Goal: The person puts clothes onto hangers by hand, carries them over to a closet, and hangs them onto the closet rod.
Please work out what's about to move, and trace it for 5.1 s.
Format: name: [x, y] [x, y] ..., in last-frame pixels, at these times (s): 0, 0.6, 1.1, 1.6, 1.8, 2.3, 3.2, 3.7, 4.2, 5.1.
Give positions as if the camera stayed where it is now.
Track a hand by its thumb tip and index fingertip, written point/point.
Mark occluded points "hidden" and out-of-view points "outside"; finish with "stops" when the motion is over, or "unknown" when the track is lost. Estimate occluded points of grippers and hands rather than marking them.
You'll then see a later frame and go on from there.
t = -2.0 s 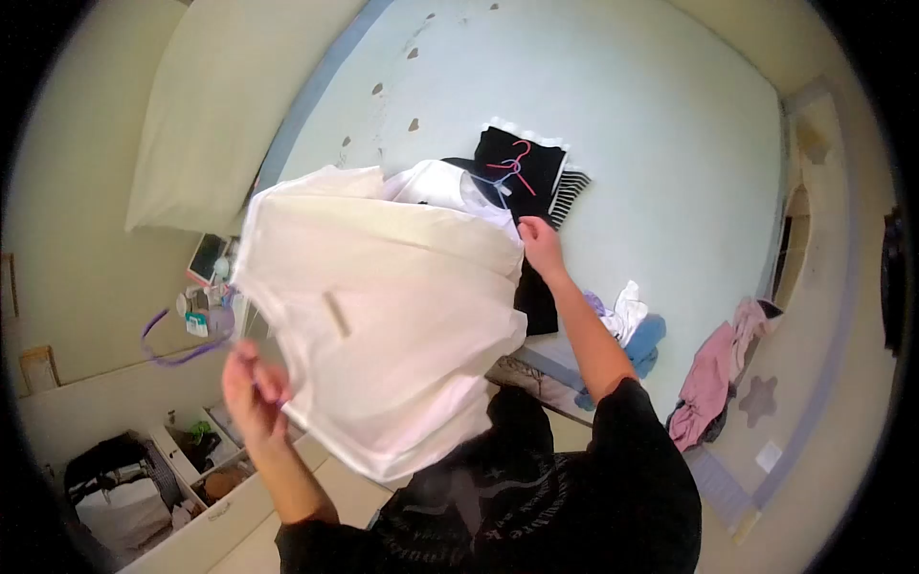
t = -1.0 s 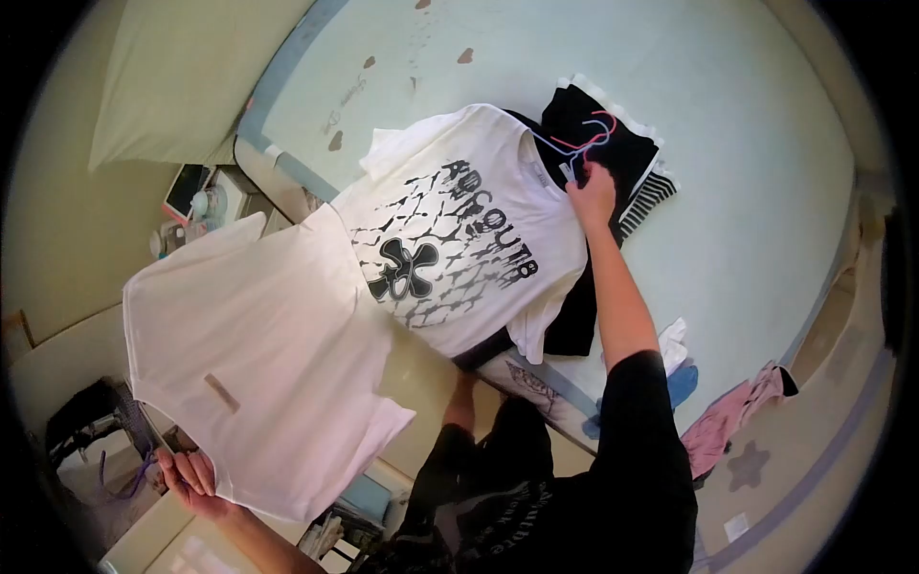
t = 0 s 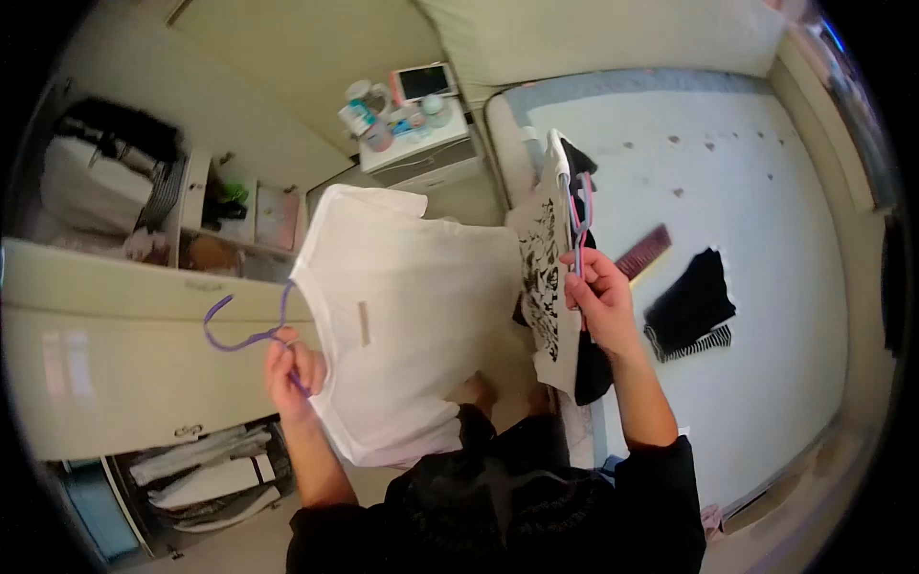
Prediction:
white "1977" T-shirt on purple hanger: [402, 319] [261, 337] [216, 331] [216, 336] [220, 328] [191, 252] [169, 216] [159, 195] [127, 172] [68, 197]
printed white T-shirt and black shirt on hangers: [550, 280] [294, 312] [242, 365] [248, 355] [254, 333] [208, 246] [185, 196] [177, 170] [144, 143] [101, 175]
left hand: [279, 351]/[294, 332] [221, 369]/[230, 348] [189, 337]/[186, 314] [161, 316]/[167, 292] [156, 293]/[163, 271] [118, 227]/[125, 209] [108, 190]/[112, 184] [108, 183]/[110, 180] [89, 180]/[89, 180] [97, 205]/[95, 209]
right hand: [568, 277]/[564, 258] [255, 300]/[247, 282] [176, 344]/[168, 333] [163, 328]/[156, 317] [159, 300]/[156, 293] [148, 241]/[131, 211] [151, 196]/[148, 187] [139, 181]/[138, 179] [111, 156]/[105, 165] [39, 165]/[37, 168]

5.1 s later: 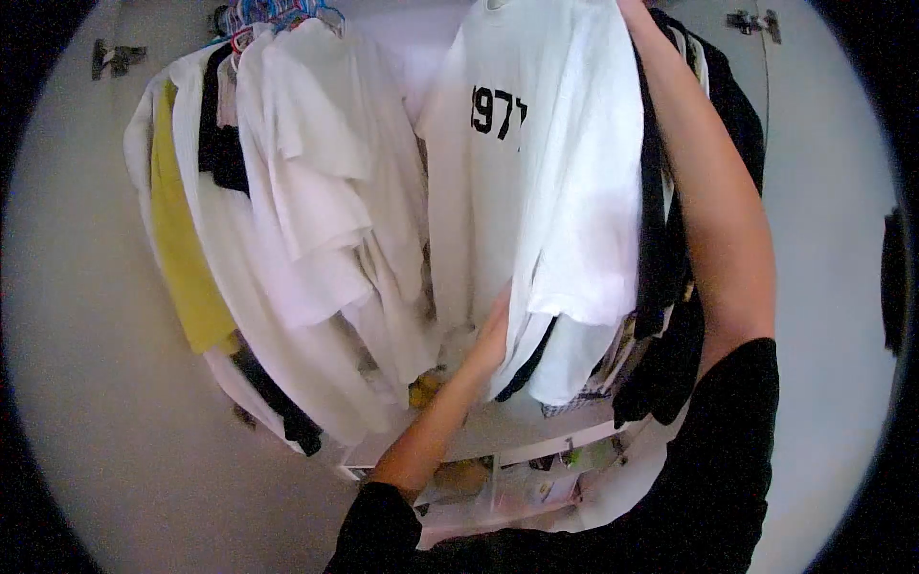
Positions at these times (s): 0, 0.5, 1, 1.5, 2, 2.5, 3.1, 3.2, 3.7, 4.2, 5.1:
white "1977" T-shirt on purple hanger: [531, 187] [537, 182] [556, 251] stops
printed white T-shirt and black shirt on hangers: [596, 344] [589, 318] [575, 326] stops
basket of white and cream clothes: hidden [448, 336] [448, 336] [448, 336] [455, 346] [474, 376] [464, 388] [465, 389] [464, 373] [458, 380] [452, 372]
left hand: [522, 309]/[518, 283] [537, 297]/[534, 282] [329, 276]/[249, 268] [369, 227]/[321, 194] [447, 406]/[427, 373] [446, 425]/[456, 412] [429, 438]/[441, 428] [432, 438]/[441, 429] [441, 417]/[444, 411] stops
right hand: [595, 21]/[585, 13] [586, 31]/[580, 26] [567, 197]/[550, 164] [465, 367]/[461, 348] [476, 378]/[477, 370] [489, 423]/[490, 413] [500, 392]/[493, 367] [504, 393]/[493, 366] [479, 368]/[482, 342] [483, 332]/[483, 319] [452, 345]/[455, 304]

